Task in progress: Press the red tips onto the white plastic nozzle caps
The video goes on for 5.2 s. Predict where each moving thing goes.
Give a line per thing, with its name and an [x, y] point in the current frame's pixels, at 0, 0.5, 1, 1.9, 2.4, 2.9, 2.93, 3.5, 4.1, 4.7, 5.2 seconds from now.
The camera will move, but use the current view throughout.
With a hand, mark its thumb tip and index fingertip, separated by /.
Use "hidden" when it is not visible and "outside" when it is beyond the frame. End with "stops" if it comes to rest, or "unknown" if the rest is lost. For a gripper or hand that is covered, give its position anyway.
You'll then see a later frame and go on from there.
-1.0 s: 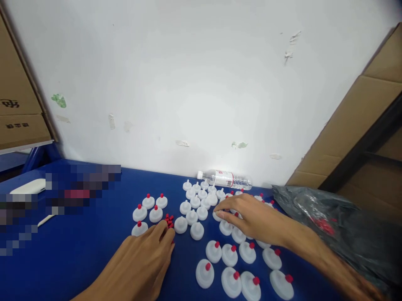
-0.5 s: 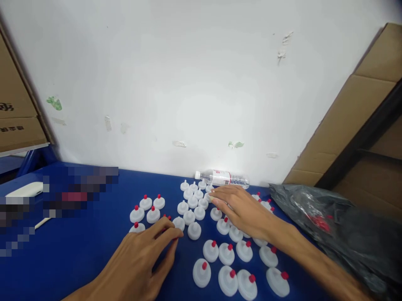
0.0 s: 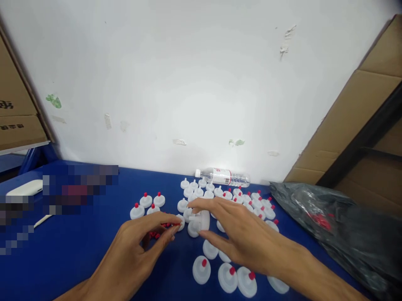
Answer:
white plastic nozzle cap: [202, 221] [196, 235] [186, 246] [202, 230] [208, 224] stops
small red tip: [178, 223] [181, 231] [176, 245] [200, 227] [211, 218] stops
white plastic nozzle cap: hidden [208, 196] [208, 196] [208, 196] [209, 194] [213, 192] [215, 192] [196, 222] [185, 237] [208, 193] [211, 197]
small red tip: hidden hidden hidden hidden hidden hidden hidden [177, 223] [175, 238] [203, 189] [212, 191]
left hand: [177, 228]/[182, 224] [183, 233]/[185, 230] [169, 247]/[177, 243] [161, 225]/[168, 222] [153, 227]/[165, 228] [155, 227]/[168, 228] [156, 226]/[168, 227] [167, 230]/[178, 223] [163, 237]/[179, 238] [166, 219]/[170, 221] [162, 224]/[163, 228]
right hand: [203, 232]/[188, 208] [197, 246]/[183, 225] [197, 255]/[184, 267] unknown

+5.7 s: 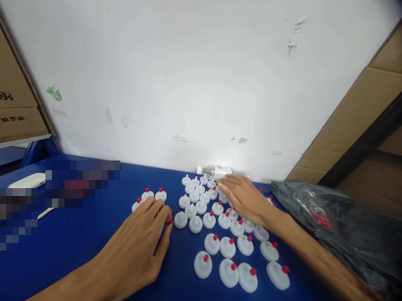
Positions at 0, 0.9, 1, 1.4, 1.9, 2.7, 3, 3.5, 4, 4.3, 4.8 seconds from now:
white plastic nozzle cap: [220, 188] [203, 215] [203, 218] [195, 221] [195, 232] [226, 179] [220, 186] [220, 188] hidden hidden hidden
small red tip: hidden [178, 217] [179, 217] [183, 223] [179, 233] [223, 173] [222, 181] hidden hidden hidden hidden
white plastic nozzle cap: hidden [212, 184] [212, 184] [212, 184] [212, 184] [212, 184] [212, 184] [212, 184] [210, 183] [217, 180] [189, 213]
left hand: [168, 223]/[171, 227] [176, 221]/[184, 215] [176, 221]/[184, 215] [177, 226]/[188, 222] [178, 233]/[177, 252] [151, 252]/[162, 255] [175, 238]/[168, 248] [184, 247]/[173, 253] [185, 242]/[177, 244] [175, 226]/[190, 219] [176, 218]/[180, 215]
right hand: [222, 187]/[215, 188] [202, 222]/[194, 205] [200, 225]/[193, 210] [196, 234]/[192, 225] [204, 242]/[197, 258] [226, 177]/[222, 180] [222, 184]/[223, 195] [222, 184]/[224, 198] [209, 178]/[216, 193] [211, 183]/[210, 181] [189, 226]/[175, 206]

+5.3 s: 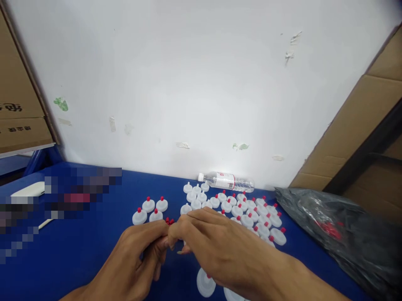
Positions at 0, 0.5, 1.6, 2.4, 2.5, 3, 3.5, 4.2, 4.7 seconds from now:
white plastic nozzle cap: [205, 202] [213, 187] hidden hidden hidden hidden hidden hidden hidden
small red tip: [199, 197] [213, 178] hidden hidden hidden hidden hidden hidden hidden
white plastic nozzle cap: [198, 236] [198, 236] [199, 235] [197, 218] [195, 223] [191, 222] [189, 233] [203, 214] [201, 242]
small red tip: hidden hidden hidden [179, 226] [181, 228] [179, 226] [175, 230] [194, 214] hidden
left hand: [169, 234]/[165, 260] [167, 225]/[172, 224] [157, 229]/[168, 233] [176, 230]/[183, 224] [177, 232]/[184, 226] [175, 229]/[182, 224] [173, 232]/[174, 251] [168, 222]/[173, 223] [169, 226]/[172, 222]
right hand: [189, 240]/[170, 242] [213, 187]/[208, 188] [203, 234]/[201, 224] [192, 226]/[186, 220] [189, 231]/[185, 225] [182, 241]/[181, 218] [173, 248]/[177, 239] [200, 214]/[195, 215] [200, 237]/[200, 232]

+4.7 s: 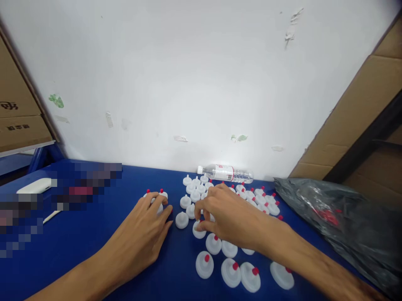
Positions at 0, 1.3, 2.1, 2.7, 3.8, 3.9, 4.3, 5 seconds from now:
white plastic nozzle cap: hidden [195, 209] [191, 218] hidden hidden hidden [204, 195] [206, 203]
small red tip: hidden [175, 216] [176, 223] hidden hidden hidden [197, 196] [206, 196]
left hand: [169, 216]/[172, 213] [171, 216]/[180, 210] [161, 223]/[181, 218] [176, 232]/[179, 222] [178, 241]/[183, 206] [177, 238]/[182, 203] [167, 211]/[156, 183] [167, 214]/[172, 212]
right hand: [198, 225]/[198, 221] [192, 220]/[186, 204] [180, 239]/[179, 217] [192, 221]/[173, 230] [179, 232]/[176, 240] [180, 231]/[176, 238] [196, 199]/[195, 198] [204, 201]/[206, 199]

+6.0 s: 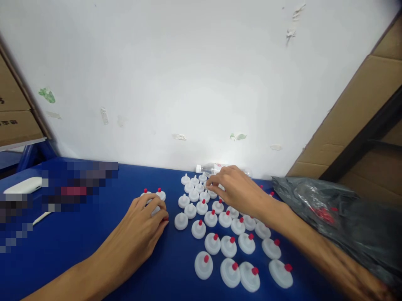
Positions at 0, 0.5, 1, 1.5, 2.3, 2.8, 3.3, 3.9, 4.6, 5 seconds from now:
white plastic nozzle cap: hidden [208, 182] [195, 208] [184, 220] [179, 220] [211, 191] [205, 196] stops
white plastic nozzle cap: hidden hidden hidden hidden hidden hidden hidden [208, 180] [182, 207] [178, 216]
left hand: [165, 216]/[169, 221] [166, 218]/[175, 218] [171, 214]/[173, 214] [174, 221]/[180, 217] [154, 218]/[172, 223] [166, 218]/[173, 211] [164, 217]/[173, 219] [165, 214]/[177, 214] [167, 212]/[172, 206] [164, 213]/[166, 226]
right hand: [207, 188]/[206, 191] [212, 179]/[210, 181] [185, 225]/[184, 200] [175, 239]/[172, 209] [181, 221]/[145, 212] [199, 197]/[201, 194] [205, 190]/[205, 197] [199, 187]/[203, 180] [186, 219]/[173, 200] [182, 223]/[172, 227]

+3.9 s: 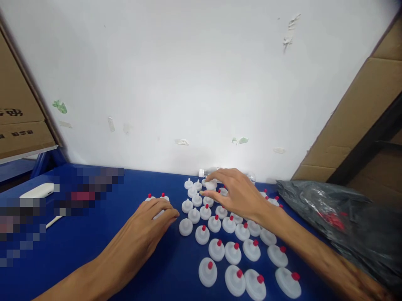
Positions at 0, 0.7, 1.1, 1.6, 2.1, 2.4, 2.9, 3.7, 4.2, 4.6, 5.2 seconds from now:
white plastic nozzle cap: [211, 185] [186, 212] [181, 221] [199, 200] [210, 188] hidden hidden hidden hidden hidden hidden
small red tip: hidden [171, 214] [168, 219] [172, 217] [206, 178] hidden hidden hidden hidden hidden hidden
left hand: [169, 218]/[181, 218] [171, 217]/[175, 211] [168, 218]/[170, 231] [170, 218]/[173, 227] [167, 229]/[172, 231] [160, 227]/[169, 234] [159, 222]/[180, 221] [170, 230]/[186, 225] [165, 225]/[185, 220] [165, 225]/[184, 221] [168, 213]/[179, 211]
right hand: [202, 192]/[206, 185] [189, 224]/[177, 205] [185, 228]/[176, 232] [187, 230]/[173, 231] [210, 183]/[204, 185] [204, 195]/[197, 188] [210, 183]/[205, 189] [202, 185]/[203, 180] [204, 179]/[205, 175] [210, 183]/[211, 178] [187, 210]/[183, 198]

